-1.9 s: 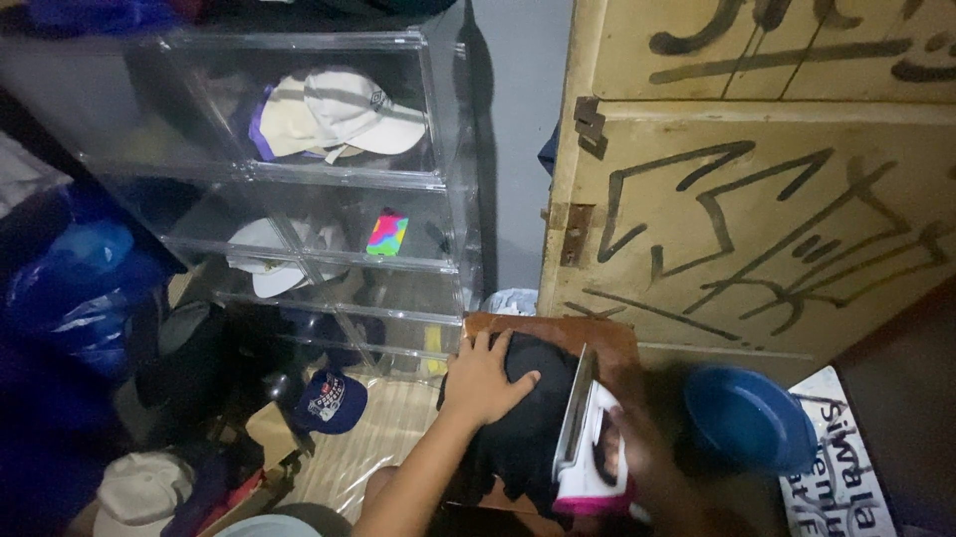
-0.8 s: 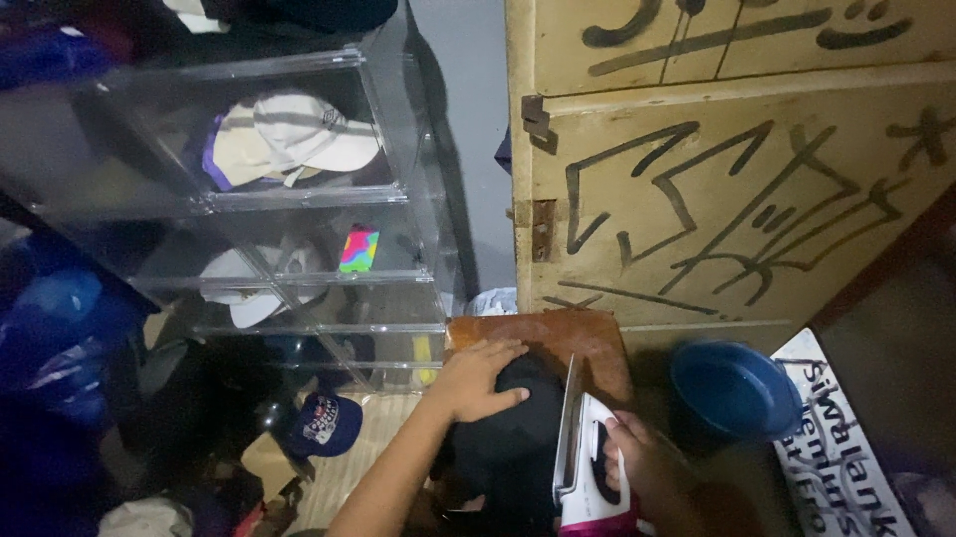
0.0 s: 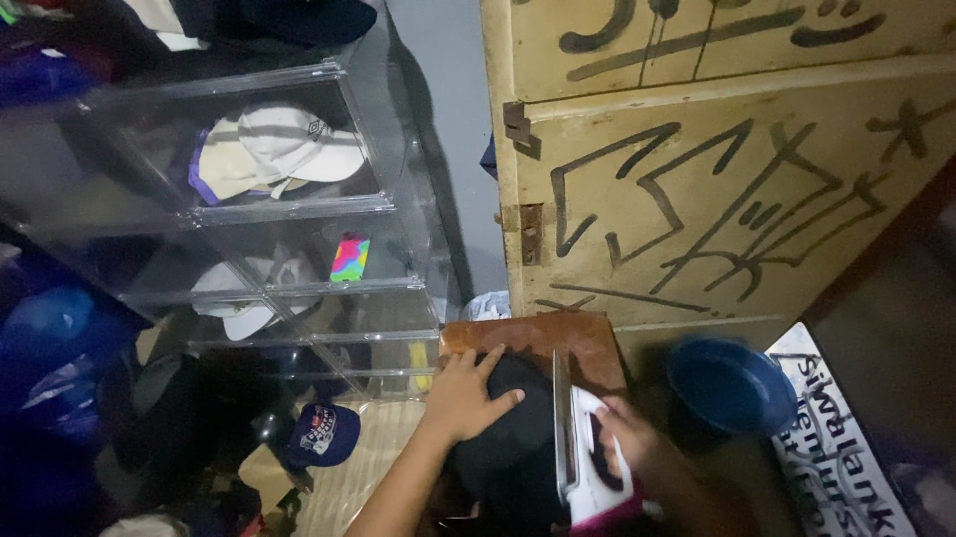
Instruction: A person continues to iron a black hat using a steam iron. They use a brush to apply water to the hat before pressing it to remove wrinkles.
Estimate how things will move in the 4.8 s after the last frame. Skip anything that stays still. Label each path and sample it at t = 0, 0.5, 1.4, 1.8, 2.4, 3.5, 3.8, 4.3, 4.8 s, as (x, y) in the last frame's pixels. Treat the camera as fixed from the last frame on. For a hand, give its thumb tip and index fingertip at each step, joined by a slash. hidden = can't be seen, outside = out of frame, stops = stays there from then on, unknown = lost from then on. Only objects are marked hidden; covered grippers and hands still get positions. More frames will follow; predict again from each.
white and pink steam iron: (589, 447) (595, 445) (598, 437) (607, 471) (611, 508) (562, 395) (569, 418) (543, 382) (552, 384)
left hand: (521, 394)/(502, 345) (523, 395)/(503, 347) (524, 392)/(504, 346) (523, 393)/(502, 349) (525, 393)/(505, 347) (493, 363)/(489, 332) (484, 365)/(482, 333) (483, 366)/(479, 339) (489, 365)/(488, 344)
right hand: (600, 413)/(593, 420) (601, 404)/(597, 411) (606, 403)/(601, 404) (610, 429)/(602, 430) (623, 459)/(613, 455) (551, 350)/(566, 364) (549, 376)/(560, 377) (540, 342)/(543, 344) (552, 345)/(551, 339)

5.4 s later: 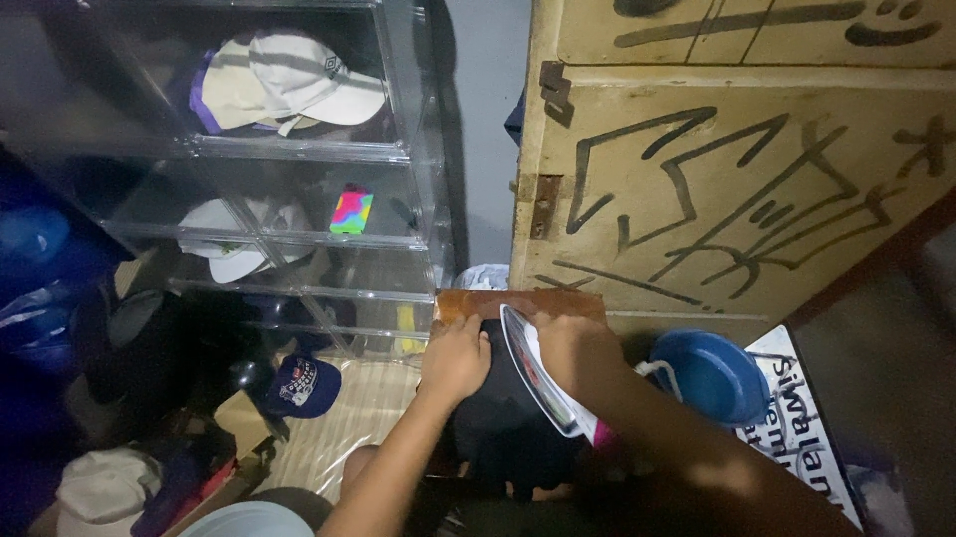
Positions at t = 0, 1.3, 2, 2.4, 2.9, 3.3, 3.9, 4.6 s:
white and pink steam iron: (550, 376) (503, 345) (493, 338) (532, 369) (508, 332) (545, 378) (534, 356) (542, 356)
left hand: (484, 333)/(478, 320) (472, 379)/(444, 337) (472, 379)/(440, 336) (471, 375)/(438, 335) stops
right hand: (553, 333)/(552, 330) (504, 306)/(499, 302) (487, 307)/(485, 302) (521, 330)/(526, 322) (509, 293)/(504, 289) (540, 343)/(547, 342) (541, 317)/(548, 322) (548, 315)/(549, 310)

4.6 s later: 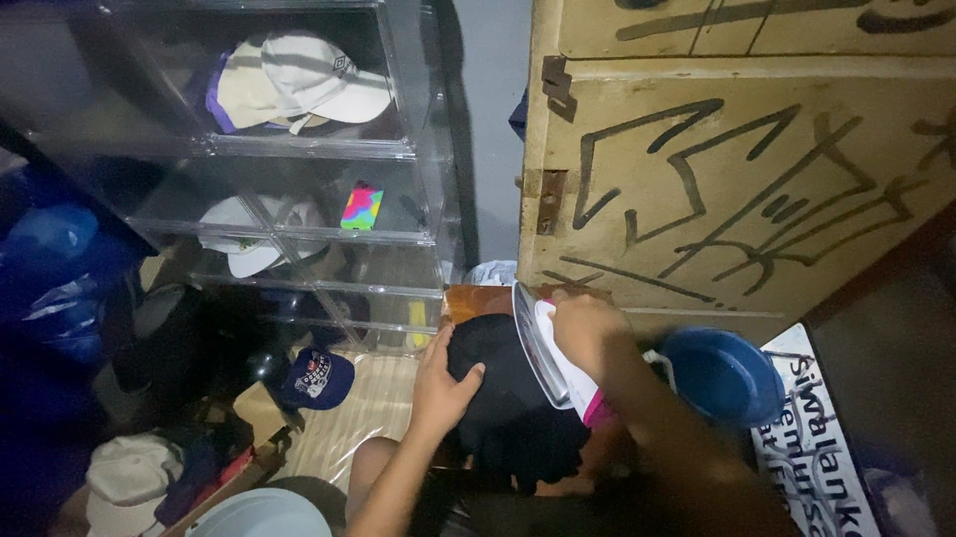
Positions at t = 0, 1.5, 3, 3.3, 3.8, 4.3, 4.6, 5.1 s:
white and pink steam iron: (554, 352) (592, 473) (589, 460) (586, 406) (594, 452) (591, 449) (595, 467) (589, 462)
left hand: (480, 366)/(449, 327) (511, 345)/(495, 327) (513, 343)/(495, 323) stops
right hand: (561, 312)/(562, 307) (605, 435)/(595, 423) (601, 433)/(597, 415) (597, 370)/(590, 365) (604, 405)/(602, 396) (604, 410)/(597, 404) (611, 421)/(607, 414) (603, 427)/(598, 415)

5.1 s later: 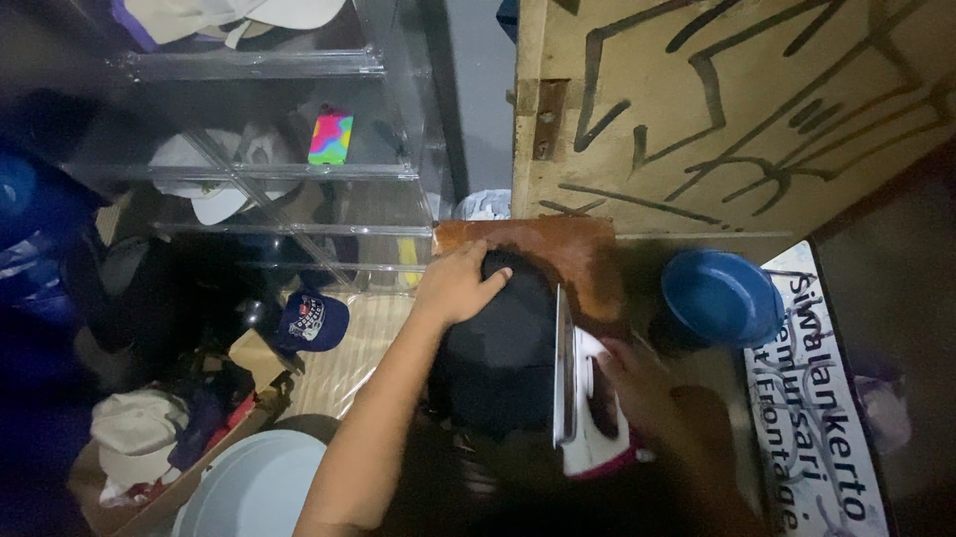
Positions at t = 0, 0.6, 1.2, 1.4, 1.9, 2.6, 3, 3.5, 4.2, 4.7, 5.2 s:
white and pink steam iron: (589, 388) (587, 359) (590, 336) (594, 382) (590, 334) (594, 341) (596, 345) (567, 297) (565, 300) (546, 265) (542, 275)
left hand: (508, 269)/(487, 260) (510, 269)/(490, 255) (508, 266)/(491, 253) (509, 269)/(492, 254) (510, 270)/(490, 254) (510, 268)/(493, 255) (504, 257)/(490, 243) (485, 257)/(479, 226) (485, 255)/(481, 226) (484, 253)/(479, 235) (483, 253)/(476, 236)
right hand: (603, 353)/(598, 342) (603, 327)/(602, 315) (602, 298)/(595, 294) (605, 343)/(602, 334) (600, 295)/(595, 291) (606, 303)/(603, 294) (596, 299)/(599, 313) (558, 244)/(572, 260) (551, 237)/(567, 260) (538, 203)/(548, 228) (543, 218)/(552, 241)

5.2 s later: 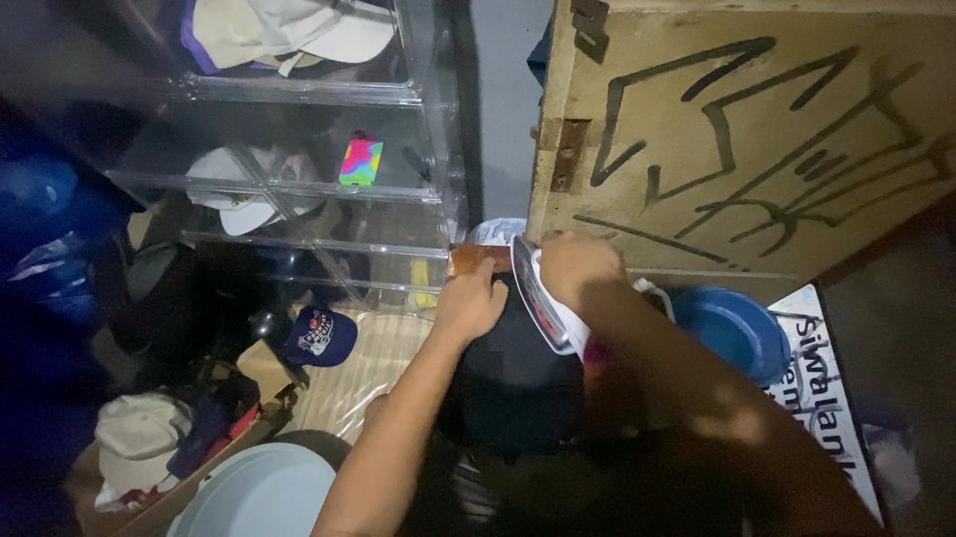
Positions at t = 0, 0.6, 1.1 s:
right hand: (556, 251)/(564, 272) (553, 245)/(564, 250) (570, 266)/(574, 266)

